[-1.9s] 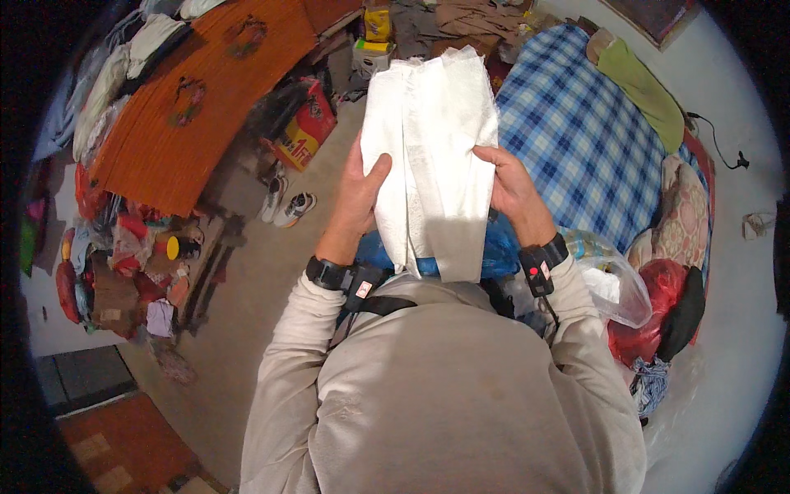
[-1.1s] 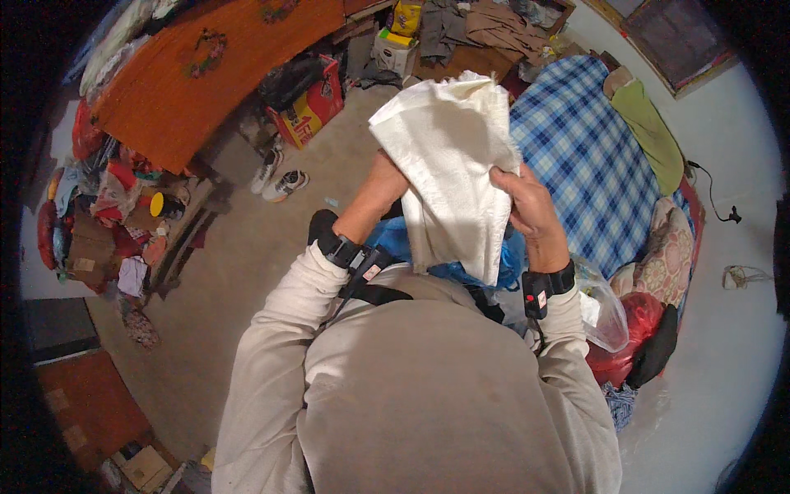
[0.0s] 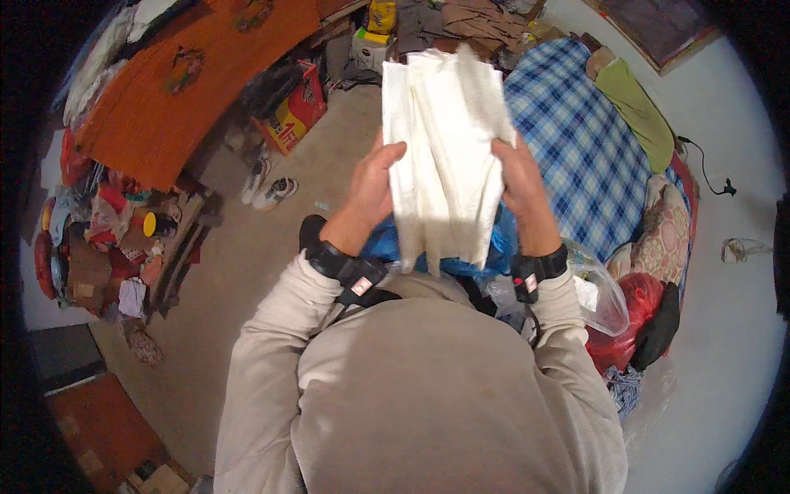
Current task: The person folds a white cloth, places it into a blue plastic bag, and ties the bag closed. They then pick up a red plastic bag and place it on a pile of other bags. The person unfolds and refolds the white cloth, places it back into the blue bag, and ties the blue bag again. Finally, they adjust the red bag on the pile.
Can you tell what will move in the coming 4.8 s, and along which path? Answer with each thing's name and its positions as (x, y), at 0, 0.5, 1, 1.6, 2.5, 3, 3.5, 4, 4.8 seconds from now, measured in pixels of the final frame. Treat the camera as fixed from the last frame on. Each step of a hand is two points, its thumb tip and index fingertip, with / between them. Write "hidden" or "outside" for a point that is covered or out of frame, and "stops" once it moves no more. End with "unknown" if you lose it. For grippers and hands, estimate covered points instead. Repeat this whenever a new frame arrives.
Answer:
white cloth: (446, 158) (398, 147) (449, 163) (687, 322) (573, 373) (560, 355) (554, 281) (549, 274) (557, 277)
clear plastic bag: (596, 290) (596, 290) (596, 290) (596, 290) (573, 280) (595, 270) (600, 270) (583, 275) (588, 280)
left hand: (403, 147)/(408, 121) (382, 131)/(400, 124) (427, 121)/(423, 110) (481, 228)/(497, 220) (510, 291)/(505, 285) (533, 279)/(531, 276) (530, 271)/(529, 271) (533, 240)/(533, 242) (531, 211)/(530, 215)
right hand: (490, 143)/(484, 122) (436, 187)/(418, 156) (469, 173)/(458, 147) (697, 325)/(693, 307) (606, 302)/(601, 291) (585, 297)/(582, 286) (566, 286)/(563, 273) (549, 285)/(539, 280) (631, 324)/(631, 318)

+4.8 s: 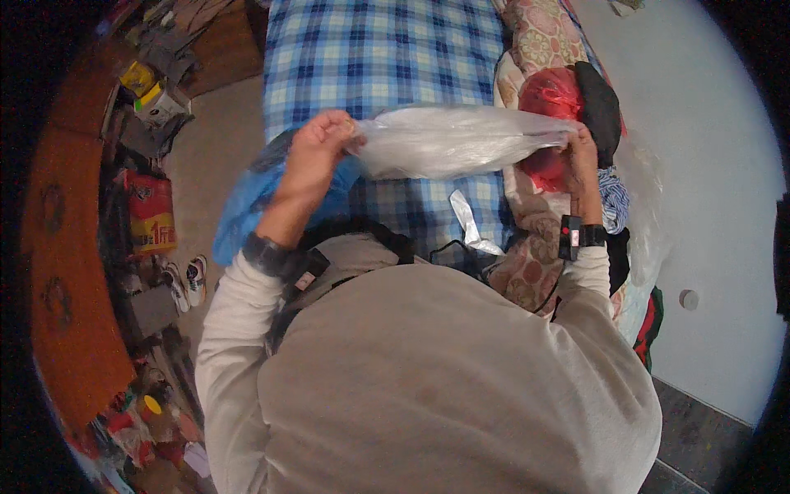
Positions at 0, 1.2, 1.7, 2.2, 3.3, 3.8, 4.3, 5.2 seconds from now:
white cloth: (444, 146) (457, 162) (457, 162) (457, 162) (457, 162) (457, 162) (442, 167) (424, 193)
clear plastic bag: (459, 140) (471, 152) (471, 152) (471, 152) (471, 152) (477, 161) (457, 169) (421, 193)
blue plastic bag: (262, 191) (255, 159) (276, 170) (280, 115) (296, 138) (297, 134) (312, 142) (316, 143)
left hand: (350, 119)/(354, 121) (225, 167)/(223, 161) (212, 225)/(196, 213) (282, 222)/(296, 188) (206, 180)/(198, 165) (212, 181)/(203, 167) (223, 186)/(220, 170) (231, 176)/(232, 164)
right hand: (567, 129)/(562, 122) (281, 179)/(274, 176) (318, 139)/(316, 131) (318, 114)/(313, 111) (603, 112)/(596, 100) (517, 175)/(527, 146) (518, 142)/(510, 139) (431, 249)/(420, 239)

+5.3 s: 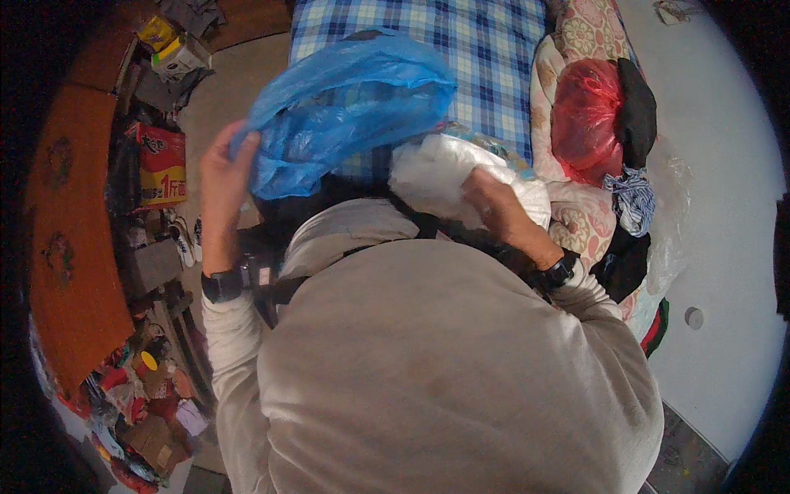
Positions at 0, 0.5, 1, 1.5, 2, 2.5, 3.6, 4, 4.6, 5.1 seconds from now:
white cloth: (451, 173) (455, 178) (464, 190) (289, 146) (306, 134) (321, 125) (351, 147) (354, 148) (339, 158) (412, 144)
clear plastic bag: (454, 175) (462, 189) (491, 170) (318, 108) (326, 120) (335, 112) (351, 147) (357, 150) (345, 161) (404, 142)
blue plastic bag: (346, 109) (341, 109) (340, 91) (233, 140) (289, 78) (287, 88) (336, 152) (339, 153) (319, 148) (346, 178)
left hand: (255, 135)/(255, 124) (258, 123)/(261, 114) (274, 102)/(277, 94) (239, 112)/(255, 100) (252, 117)/(261, 113) (280, 138)/(273, 132) (320, 145)/(307, 108) (306, 127)/(299, 113) (293, 121)/(297, 117) (264, 148)/(277, 148)
right hand: (467, 202)/(465, 195) (511, 145)/(498, 142) (671, 132)/(673, 141) outside (359, 55)/(351, 60) (377, 24)/(369, 25) (441, 69)/(435, 76) (434, 79)/(430, 77) (409, 81)/(404, 86) (327, 159)/(323, 154)

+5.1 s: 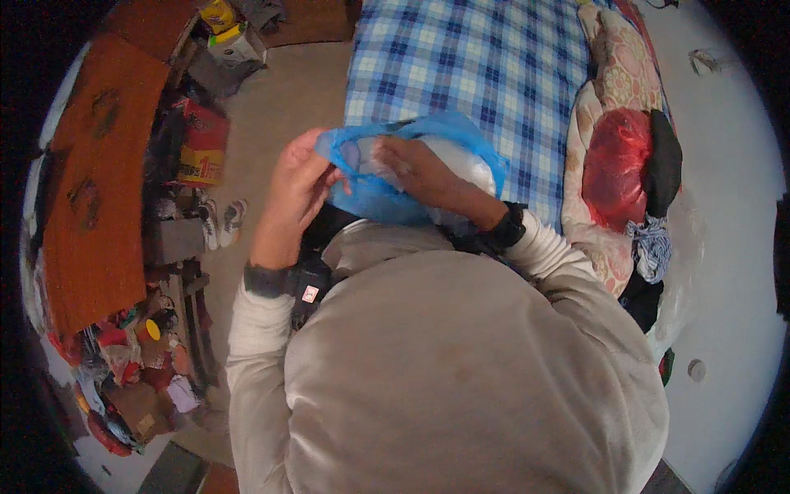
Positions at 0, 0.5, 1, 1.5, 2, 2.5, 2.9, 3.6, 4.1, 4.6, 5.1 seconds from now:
white cloth: (463, 167) (463, 149) (432, 157) (445, 128) (358, 156) hidden hidden hidden hidden hidden hidden
clear plastic bag: (457, 163) (362, 165) (410, 154) (436, 128) (358, 155) hidden hidden hidden hidden hidden hidden
blue plastic bag: (401, 185) (402, 179) (408, 170) (431, 146) (406, 172) (413, 206) (412, 185) (419, 190) (422, 173) (420, 166) (434, 178)
left hand: (330, 142)/(341, 145) (299, 178)/(312, 172) (292, 162)/(305, 156) (224, 109)/(242, 98) (276, 108)/(299, 100) (419, 157)/(403, 118) (405, 124)/(412, 134) (459, 162)/(455, 152) (421, 96)/(428, 99) (402, 114)/(412, 134) (406, 140)/(405, 144)
right hand: (378, 168)/(375, 163) (384, 163)/(374, 147) (515, 135)/(510, 135) (661, 94)/(638, 87) (515, 119)/(484, 87) (471, 129)/(464, 123) (478, 97)/(466, 78) (465, 47)/(466, 52) (458, 105)/(450, 106) (382, 82)/(372, 76) (426, 150)/(425, 140)

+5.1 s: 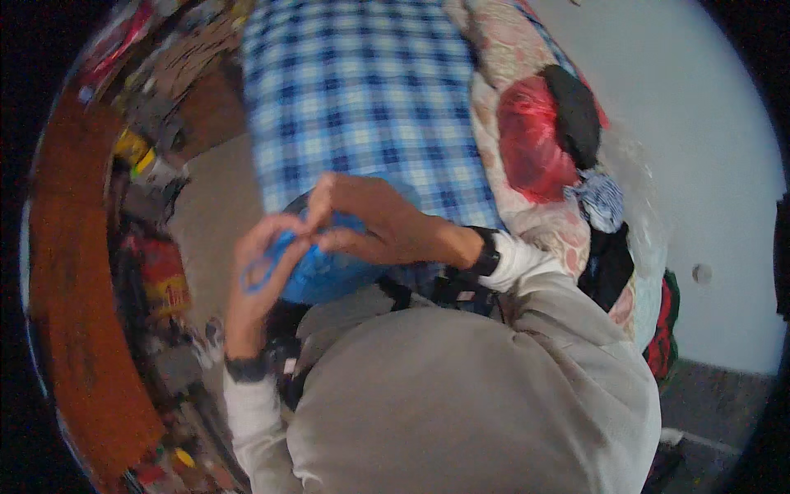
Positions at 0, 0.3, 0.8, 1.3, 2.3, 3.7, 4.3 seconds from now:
blue plastic bag: (339, 259) (365, 244) (353, 246) (334, 236) (338, 251) (353, 234) (359, 229)
left hand: (304, 236)/(306, 239) (316, 251)/(315, 242) (307, 239)/(308, 217) (272, 289)/(278, 281) (340, 229)/(342, 217) (320, 235)/(329, 220) (319, 277)/(338, 262)
right hand: (320, 242)/(317, 232) (314, 211)/(315, 232) (328, 206)/(317, 210) (375, 166)/(386, 182) (340, 208)/(322, 196) (340, 225)/(331, 222) (406, 155)/(407, 125)

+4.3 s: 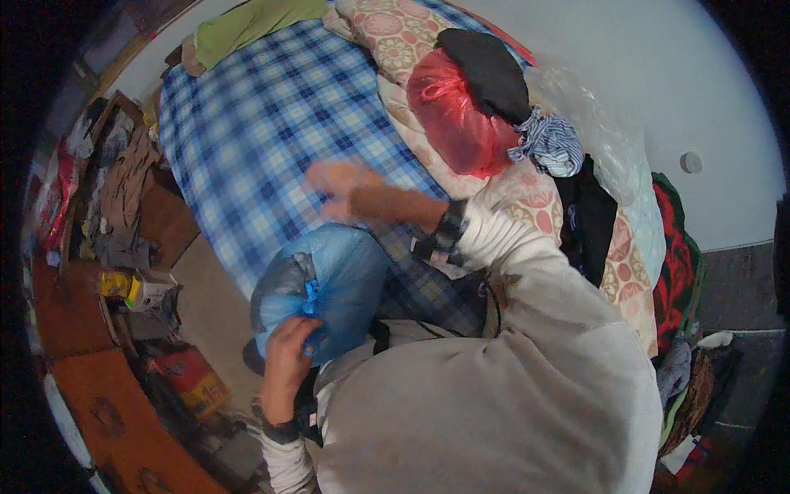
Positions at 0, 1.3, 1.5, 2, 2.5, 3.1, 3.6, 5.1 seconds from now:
blue plastic bag: (321, 290) (322, 293) (319, 297) (321, 298) (326, 295) (304, 303) (234, 447) (278, 491)
folded black cloth: (488, 72) (521, 63) (466, 57) (309, 171) (309, 171) (309, 171) hidden hidden
red plastic bag: (454, 115) (454, 115) (454, 115) (454, 115) (468, 104) (459, 105) (286, 219) (254, 223)
left hand: (306, 345)/(315, 328) (313, 344)/(312, 335) (313, 345)/(312, 336) (312, 348)/(310, 337) (336, 341)/(325, 300) (273, 353)/(259, 337) (239, 479)/(225, 478) outside
right hand: (329, 206)/(316, 179) (542, 26)/(529, 34) (499, 3)/(482, 9) (377, 106)/(376, 107) (468, 83)/(488, 80) (479, 52)/(479, 45) (285, 166)/(271, 149) (259, 246)/(245, 250)

